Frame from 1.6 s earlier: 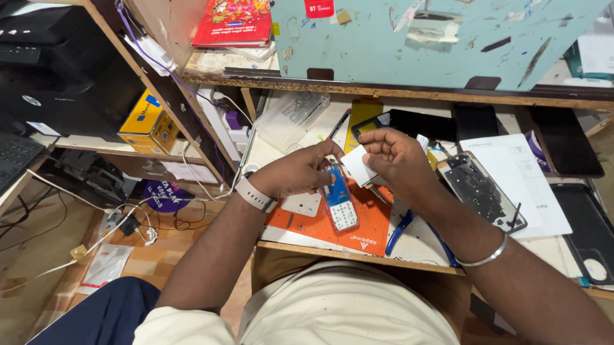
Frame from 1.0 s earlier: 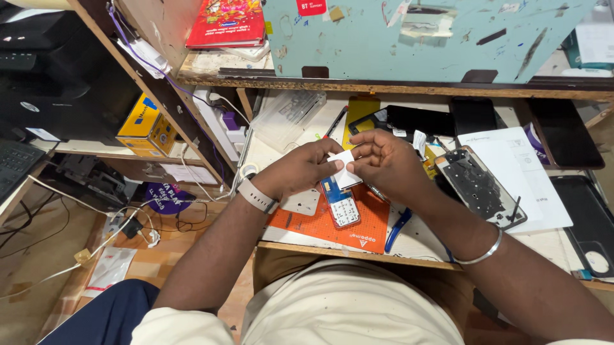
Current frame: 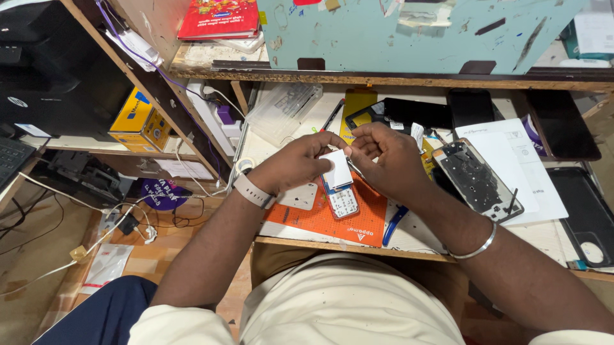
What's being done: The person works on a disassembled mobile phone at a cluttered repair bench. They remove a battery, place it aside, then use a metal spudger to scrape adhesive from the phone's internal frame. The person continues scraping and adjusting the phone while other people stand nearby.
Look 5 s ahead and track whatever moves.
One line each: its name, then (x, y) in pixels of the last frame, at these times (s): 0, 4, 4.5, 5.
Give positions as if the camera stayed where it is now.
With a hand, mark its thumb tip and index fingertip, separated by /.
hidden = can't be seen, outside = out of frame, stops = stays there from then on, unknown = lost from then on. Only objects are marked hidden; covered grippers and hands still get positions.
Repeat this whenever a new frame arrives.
small keypad phone with white display panel: (340, 189) (290, 206) stops
left hand: (333, 168)/(349, 153) (261, 145)/(237, 123) (371, 304)/(378, 272) (405, 289)/(422, 245)

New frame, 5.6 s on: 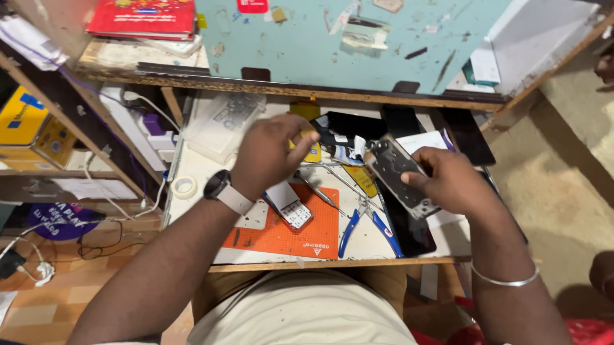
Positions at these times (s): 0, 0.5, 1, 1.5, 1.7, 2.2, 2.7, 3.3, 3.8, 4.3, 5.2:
smartphone internal frame with black adhesive: (401, 176) (284, 152) (281, 157) (251, 150) (249, 151) (235, 171) (224, 170) (209, 169) (217, 180) (202, 166) (249, 237)
silver precision screwdriver: (320, 194) (320, 194) (320, 194) (320, 194) (320, 194) (320, 194) (320, 194) (320, 194) (287, 196) (281, 201) (264, 215)
blue-handled cutting pliers: (367, 222) (367, 222) (367, 222) (367, 222) (367, 222) (367, 222) (367, 222) (367, 222) (367, 222) (367, 222) (312, 250)
left hand: (315, 137)/(307, 129) (281, 150)/(296, 145) (276, 159)/(290, 153) (247, 153)/(252, 139) (244, 154)/(246, 141) (229, 170)/(201, 117) (219, 169)/(186, 113) (204, 167)/(166, 115) (210, 167)/(186, 138) (192, 157)/(159, 120) (231, 206)/(238, 188)
right hand: (398, 177)/(407, 167) (301, 165)/(306, 142) (345, 156)/(370, 132) (312, 216)/(325, 200) (301, 243)/(312, 224) (308, 220)/(308, 206) (303, 220)/(296, 201) (288, 200)/(285, 198) (285, 214)/(292, 207) (254, 262)/(252, 236) (313, 244)/(313, 227)

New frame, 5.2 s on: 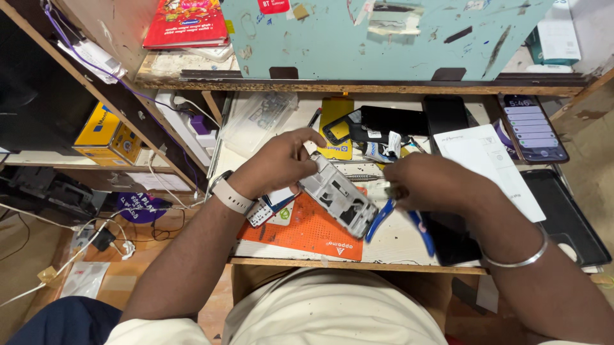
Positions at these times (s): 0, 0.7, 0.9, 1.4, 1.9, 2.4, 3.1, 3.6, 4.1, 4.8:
smartphone internal frame with black adhesive: (338, 195) (332, 225) (328, 211) (342, 233) (344, 237) (333, 248) (335, 245) (334, 246) (333, 246) (328, 246)
metal spudger: hidden (470, 185) (454, 222) (424, 258) (422, 257) (430, 254) (409, 258) (406, 261) (397, 269) (384, 261)
blue-handled cutting pliers: (399, 215) (398, 197) stops
left hand: (316, 168)/(321, 152) (311, 246)/(309, 200) (301, 221)/(294, 206) (327, 232)/(305, 196) (329, 264)/(312, 202) (313, 274)/(305, 214) (313, 266)/(308, 221) stops
right hand: (399, 210)/(399, 194) (443, 170)/(425, 183) (439, 209)/(428, 212) (392, 245)/(393, 236) (389, 245)/(388, 232) (388, 234)/(383, 226) (378, 242)/(377, 232) (376, 250)/(377, 240) (367, 255)/(362, 242) (357, 250)/(353, 239)

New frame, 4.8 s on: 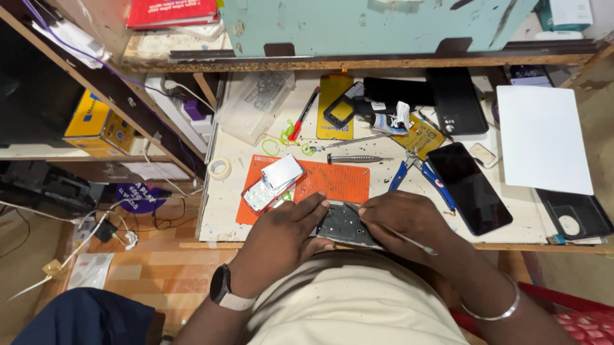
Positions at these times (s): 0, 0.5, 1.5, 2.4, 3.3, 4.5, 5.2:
small keypad phone with white display panel: (273, 183) (273, 183) (273, 183) (273, 183) (273, 183) (273, 183) (301, 176)
smartphone internal frame with black adhesive: (345, 225) (344, 224) (335, 225) (327, 221) (335, 222) (343, 228) (342, 229)
metal spudger: (403, 237) (405, 238) (373, 229) (370, 225) (387, 226) (404, 223) (400, 214)
left hand: (332, 250)/(326, 203) (330, 248)/(324, 204) (327, 248)/(315, 211) (313, 240)/(304, 204) (319, 244)/(308, 210) (325, 251)/(308, 207) (311, 193)/(299, 170)
right hand: (375, 228)/(370, 217) (372, 226)/(366, 214) (352, 223)/(350, 215) (348, 221)/(346, 218) (353, 220)/(352, 213) (367, 212)/(362, 202) (375, 195)/(373, 190)

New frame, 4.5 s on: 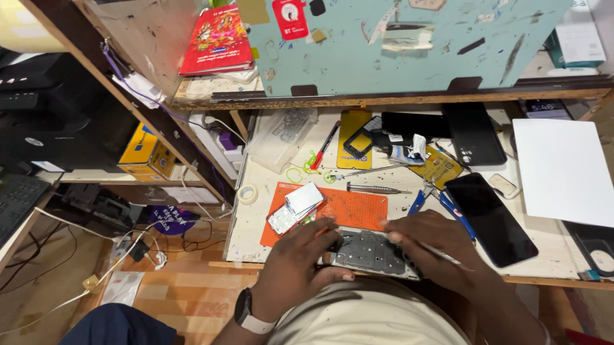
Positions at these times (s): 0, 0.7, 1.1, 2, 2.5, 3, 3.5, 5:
small keypad phone with white display panel: (296, 208) (329, 200) outside outside hidden hidden hidden hidden
smartphone internal frame with black adhesive: (369, 253) (368, 254) hidden hidden hidden (367, 257) (371, 258) (352, 258)
metal spudger: (432, 250) (427, 241) (420, 234) (404, 218) (401, 221) (432, 247) (419, 240) (452, 277)
left hand: (352, 275)/(335, 230) (338, 216)/(327, 194) (579, 322)/(582, 282) outside outside (336, 277)/(336, 228) (343, 280)/(341, 233) (320, 273)/(331, 247)
right hand: (393, 238)/(388, 227) (401, 221)/(398, 216) (400, 232)/(399, 220) (387, 234)/(392, 234) (389, 227)/(388, 220) (409, 227)/(410, 213) (396, 229)/(399, 221) (418, 265)/(422, 258)

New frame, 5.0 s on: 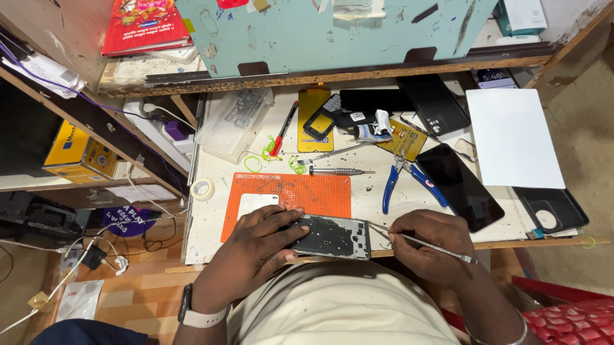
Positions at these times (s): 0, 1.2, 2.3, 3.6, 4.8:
metal spudger: (422, 243) (417, 240) (408, 239) (405, 222) (407, 228)
right hand: (390, 236)/(393, 228) (383, 234)/(385, 225) (373, 233)/(374, 225) (370, 223)/(373, 216) (369, 226)/(372, 219)

